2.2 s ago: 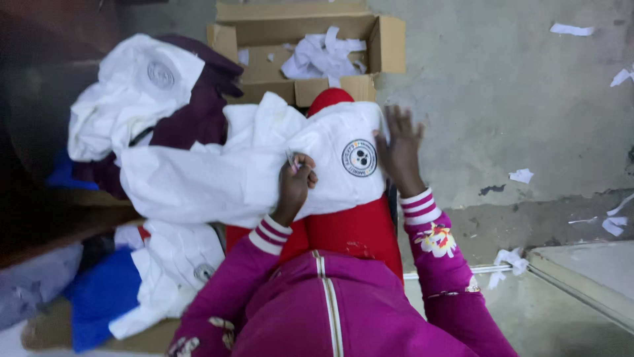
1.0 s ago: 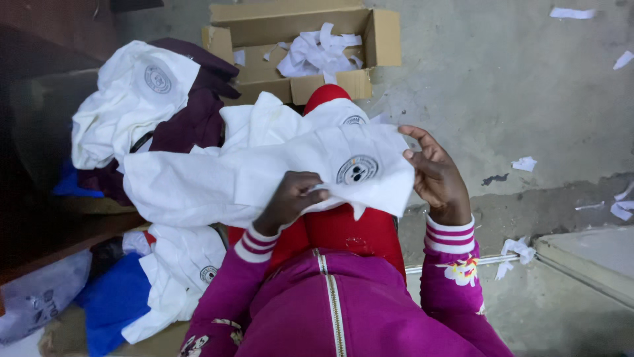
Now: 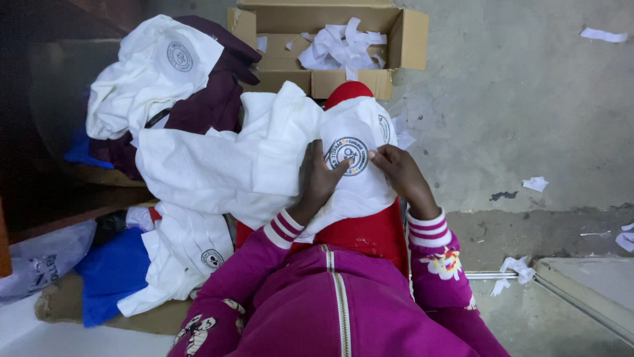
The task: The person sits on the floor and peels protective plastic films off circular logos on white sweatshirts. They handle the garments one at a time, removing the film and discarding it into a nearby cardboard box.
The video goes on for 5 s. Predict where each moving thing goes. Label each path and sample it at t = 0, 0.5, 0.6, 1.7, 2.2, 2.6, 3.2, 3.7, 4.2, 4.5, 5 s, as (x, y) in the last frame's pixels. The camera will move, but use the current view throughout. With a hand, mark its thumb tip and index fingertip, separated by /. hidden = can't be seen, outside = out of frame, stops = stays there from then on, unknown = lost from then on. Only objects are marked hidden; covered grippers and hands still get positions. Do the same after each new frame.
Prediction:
white sweatshirt with round logo: (253, 164) (249, 163) (253, 165) (249, 163) (248, 168) (249, 168) (259, 159) (267, 153) (267, 154) (263, 148) (257, 159)
white embroidery backing paper: (349, 131) (408, 161) (425, 145) (359, 108) (344, 150) (355, 151) (365, 160) (380, 149) (396, 136) (419, 123) (360, 135)
small thread snips: hidden hidden hidden hidden hidden (277, 138) (327, 157) (333, 129) (339, 108) (350, 122) (315, 114)
left hand: (349, 165)/(327, 159) (343, 153)/(329, 153) (335, 148)/(323, 151) (352, 143)/(351, 144) (331, 154)/(332, 150) (312, 145)/(312, 148) (351, 179)/(354, 145) (382, 156)/(386, 127) (354, 105)/(348, 119) (367, 125)/(360, 135) (329, 107)/(330, 119)
right hand: (375, 161)/(373, 166) (394, 163)/(393, 164) (423, 154)/(418, 156) (364, 100)/(358, 105) (341, 160)/(338, 138) (375, 115)/(366, 123) (395, 128)/(387, 123) (382, 149)/(381, 143) (411, 134)/(404, 138) (440, 125)/(427, 120) (371, 144)/(361, 131)

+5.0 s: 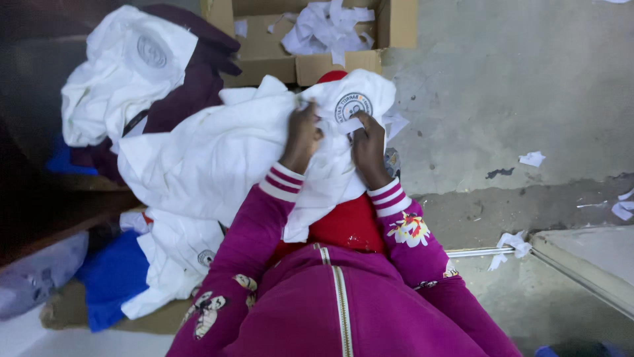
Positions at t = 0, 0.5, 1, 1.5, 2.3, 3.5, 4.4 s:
white sweatshirt with round logo: (243, 154) (249, 146) (189, 174) stops
white sweatshirt with round logo: (125, 71) (125, 71) (125, 71) (119, 73) (205, 111) (246, 136) (242, 138)
white embroidery backing paper: (350, 126) (356, 122) (314, 92) outside hidden hidden hidden
small thread snips: (302, 103) (330, 100) (273, 67) (272, 93) (270, 141) (325, 174) hidden
left hand: (316, 95)/(319, 108) (347, 105)/(355, 114) (296, 66)/(266, 48) (177, 43)/(123, 9) (296, 167)/(286, 171) (346, 179)/(343, 171) (305, 152)/(308, 155)
right hand: (361, 135)/(350, 122) (384, 112)/(366, 103) (300, 98)/(296, 97) outside (313, 194)/(299, 145) (343, 177)/(367, 140) (371, 145)/(358, 141)

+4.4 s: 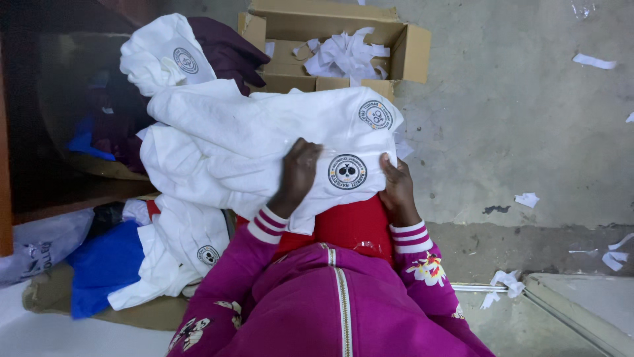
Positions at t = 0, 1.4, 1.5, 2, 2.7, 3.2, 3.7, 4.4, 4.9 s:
clear plastic film: (347, 169) (336, 136) (365, 61) (344, 19) (341, 84) stops
small thread snips: hidden (323, 119) (313, 111) (312, 122) (333, 175) (349, 215) (337, 176) stops
left hand: (322, 158)/(324, 161) (334, 122)/(337, 109) (322, 120)/(330, 113) (326, 130)/(332, 132) (344, 178)/(340, 162) (363, 225)/(361, 218) (339, 187)/(340, 161) (339, 192)/(339, 175) (338, 190)/(340, 177)
right hand: (384, 154)/(371, 150) (349, 134)/(345, 131) (365, 94)/(365, 95) (342, 41)/(364, 22) (360, 166)/(373, 149) (370, 181)/(374, 166) (365, 164)/(360, 158) (374, 166)/(369, 157) (376, 168)/(371, 156)

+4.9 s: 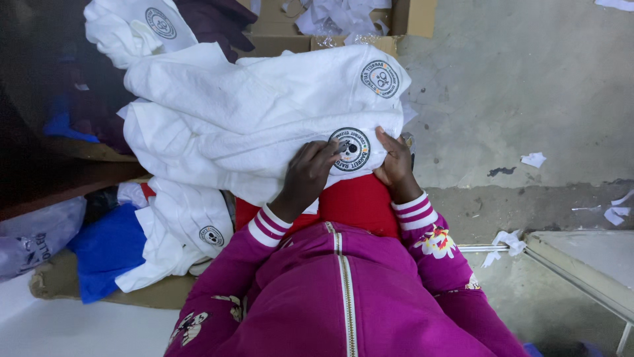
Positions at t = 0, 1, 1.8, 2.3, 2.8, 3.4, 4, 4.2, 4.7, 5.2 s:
left hand: (341, 162)/(342, 149) (346, 164)/(348, 153) (347, 160)/(349, 149) (344, 156)/(348, 147) stops

